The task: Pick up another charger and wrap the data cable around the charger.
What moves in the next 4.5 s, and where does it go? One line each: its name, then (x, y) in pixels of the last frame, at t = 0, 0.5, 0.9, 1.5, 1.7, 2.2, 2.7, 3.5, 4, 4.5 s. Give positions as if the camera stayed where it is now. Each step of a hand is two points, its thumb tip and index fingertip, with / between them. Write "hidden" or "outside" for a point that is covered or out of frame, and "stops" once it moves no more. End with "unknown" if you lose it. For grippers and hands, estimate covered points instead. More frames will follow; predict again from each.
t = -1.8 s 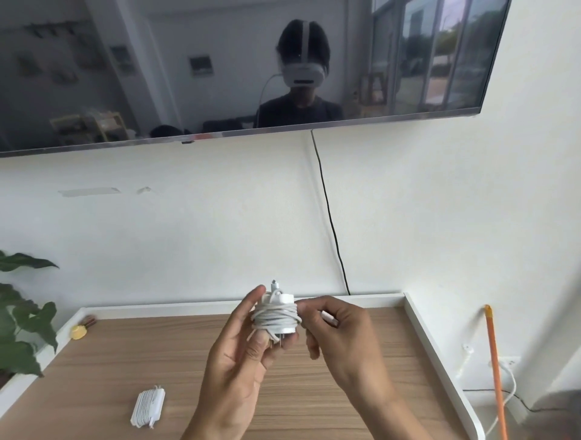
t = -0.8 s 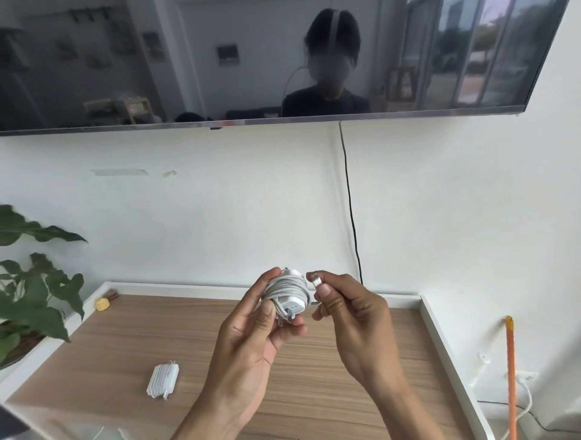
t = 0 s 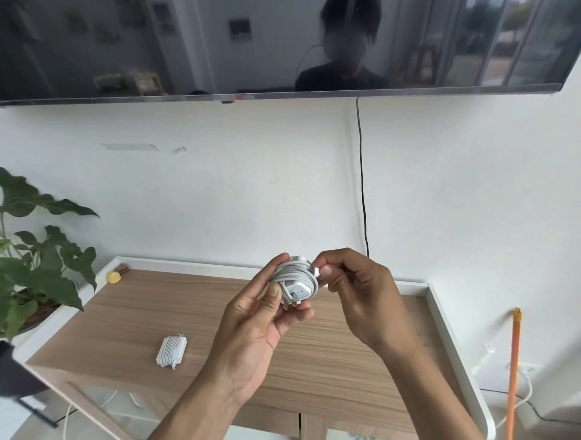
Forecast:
small white charger with crisscross-wrapped cable: (295, 281) (289, 286) (290, 291) (286, 289) (280, 283) (284, 285) (289, 295) (284, 292) (281, 293) (276, 298)
left hand: (281, 291)/(297, 263) (286, 293)/(290, 263) (286, 297)/(289, 268) (285, 285)/(288, 267) (295, 285)/(288, 264) (296, 279)/(295, 267) (290, 285)/(300, 275) (294, 288)/(296, 277) (294, 291)/(297, 282) (285, 291)/(287, 284)
right hand: (322, 268)/(312, 268) (309, 282)/(304, 275) (307, 287)/(305, 283) (300, 286)/(298, 287) (299, 284)/(296, 284) (303, 282)/(299, 282) (303, 288)/(298, 287) (301, 294)/(298, 294) (302, 295)/(297, 295) (292, 295)/(287, 297)

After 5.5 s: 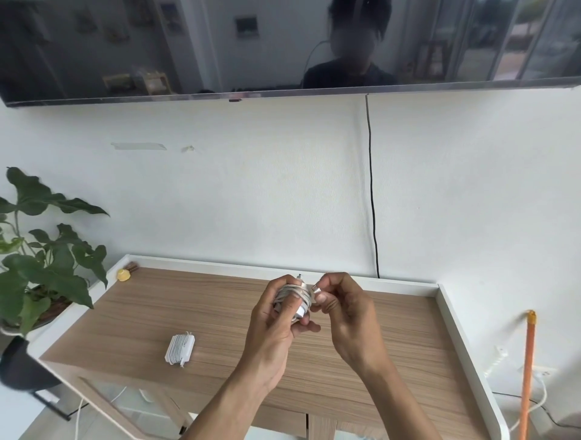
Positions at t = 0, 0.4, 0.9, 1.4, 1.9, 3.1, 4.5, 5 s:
small white charger with crisscross-wrapped cable: (295, 298) (295, 298) (299, 298) (300, 299) (301, 296) (302, 309) (288, 318) (225, 331)
left hand: (305, 297)/(308, 284) (307, 296)/(308, 283) (309, 293)/(311, 282) (312, 294)/(313, 283) (310, 288)/(310, 277) (311, 299)/(314, 292) (282, 310)/(301, 302) (216, 330)/(231, 328)
right hand: (320, 294)/(316, 289) (327, 299)/(302, 281) (320, 291)/(318, 291) (328, 290)/(312, 291) (316, 288)/(315, 290) (319, 311)/(308, 304) (293, 339)/(296, 313) (226, 343)/(229, 327)

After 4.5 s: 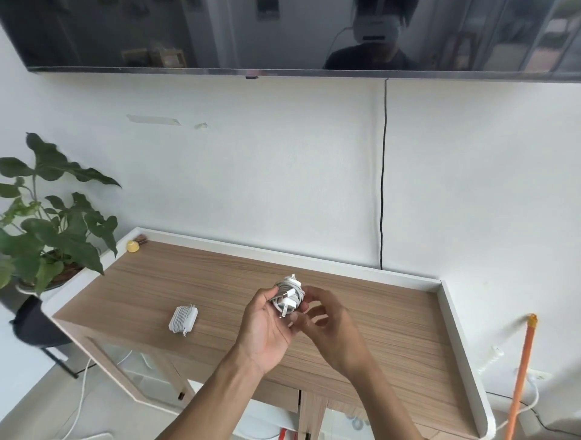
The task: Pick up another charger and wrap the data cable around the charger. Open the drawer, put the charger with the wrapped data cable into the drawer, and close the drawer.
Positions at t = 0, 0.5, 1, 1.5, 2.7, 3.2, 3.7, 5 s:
small white charger with crisscross-wrapped cable: (288, 296) (227, 304) (205, 300) (213, 323) stops
white drawer with wooden front: (268, 392) (268, 392) (268, 392) (268, 392) (268, 392) (268, 392) (260, 420) (249, 401)
left hand: (283, 287)/(302, 281) (218, 303)/(233, 302) (194, 297)/(206, 303) (153, 298)/(159, 295) (158, 419)/(158, 416) (186, 382)/(191, 390) (188, 371)/(210, 382) (165, 391)/(174, 393)
right hand: (292, 315)/(297, 291) (227, 314)/(231, 301) (198, 307)/(205, 290) (203, 327)/(217, 313) (217, 419)/(209, 426) (213, 364)/(226, 346) (220, 359)/(225, 340) (203, 417)/(214, 401)

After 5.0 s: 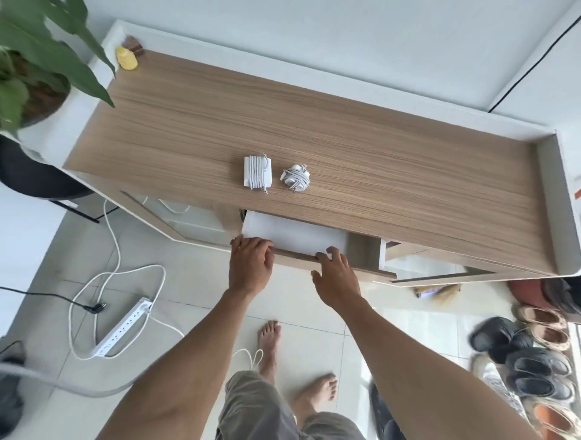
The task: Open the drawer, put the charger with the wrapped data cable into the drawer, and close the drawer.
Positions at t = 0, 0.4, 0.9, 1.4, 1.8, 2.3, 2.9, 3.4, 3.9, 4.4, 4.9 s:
small white charger with crisscross-wrapped cable: (296, 178) (296, 178) (296, 178) (296, 178) (296, 178) (296, 178) (296, 175) (293, 177) (302, 189) (344, 267) (328, 270)
rectangular white charger with wrapped cable: (258, 172) (258, 172) (258, 172) (258, 172) (258, 172) (258, 172) (259, 169) (264, 171) (266, 186) (303, 235) (290, 254)
white drawer with wooden front: (313, 244) (311, 258) (308, 271) (309, 272) (309, 275) (303, 283) stops
left hand: (266, 249)/(271, 249) (276, 277)/(266, 276) (270, 304)/(259, 304) (270, 320)/(258, 312) (273, 311)/(257, 318) (274, 231)/(267, 234) (275, 178)/(238, 151) (281, 177)/(244, 162) (272, 202)/(251, 171) (302, 260)/(300, 222) (295, 269)/(284, 240)
right hand: (315, 270)/(319, 255) (321, 286)/(313, 282) (321, 316)/(309, 311) (317, 322)/(308, 319) (318, 330)/(306, 333) (303, 243)/(305, 248) (292, 184)/(305, 161) (288, 186)/(297, 164) (294, 200)/(303, 176) (337, 279)/(346, 250) (319, 279)/(338, 254)

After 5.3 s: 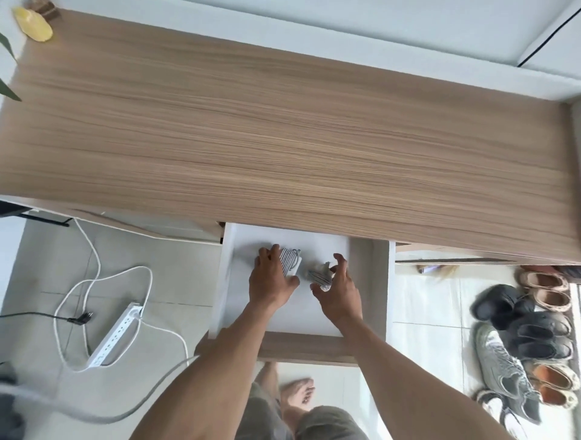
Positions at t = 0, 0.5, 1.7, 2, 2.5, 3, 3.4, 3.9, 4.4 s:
rectangular white charger with wrapped cable: (289, 261) (285, 260) (277, 230) (277, 230) (277, 230) hidden hidden hidden hidden
white drawer with wooden front: (301, 296) (301, 296) (318, 327) (317, 316) (316, 273) (316, 248) (318, 240) (320, 238) (325, 240)
left hand: (296, 277)/(278, 249) (294, 285)/(270, 250) (276, 374)/(255, 352) (269, 357)/(233, 345) (268, 293)/(233, 285) (272, 243)/(252, 244) (275, 208)/(271, 237) (278, 214)/(263, 223) (285, 199)/(222, 182)
right hand: (314, 287)/(333, 257) (320, 294)/(346, 262) (370, 399)/(376, 395) (368, 375)/(376, 383) (372, 309)/(378, 312) (379, 260)/(380, 263) (384, 220)/(368, 246) (362, 236)/(360, 235) (371, 217)/(423, 222)

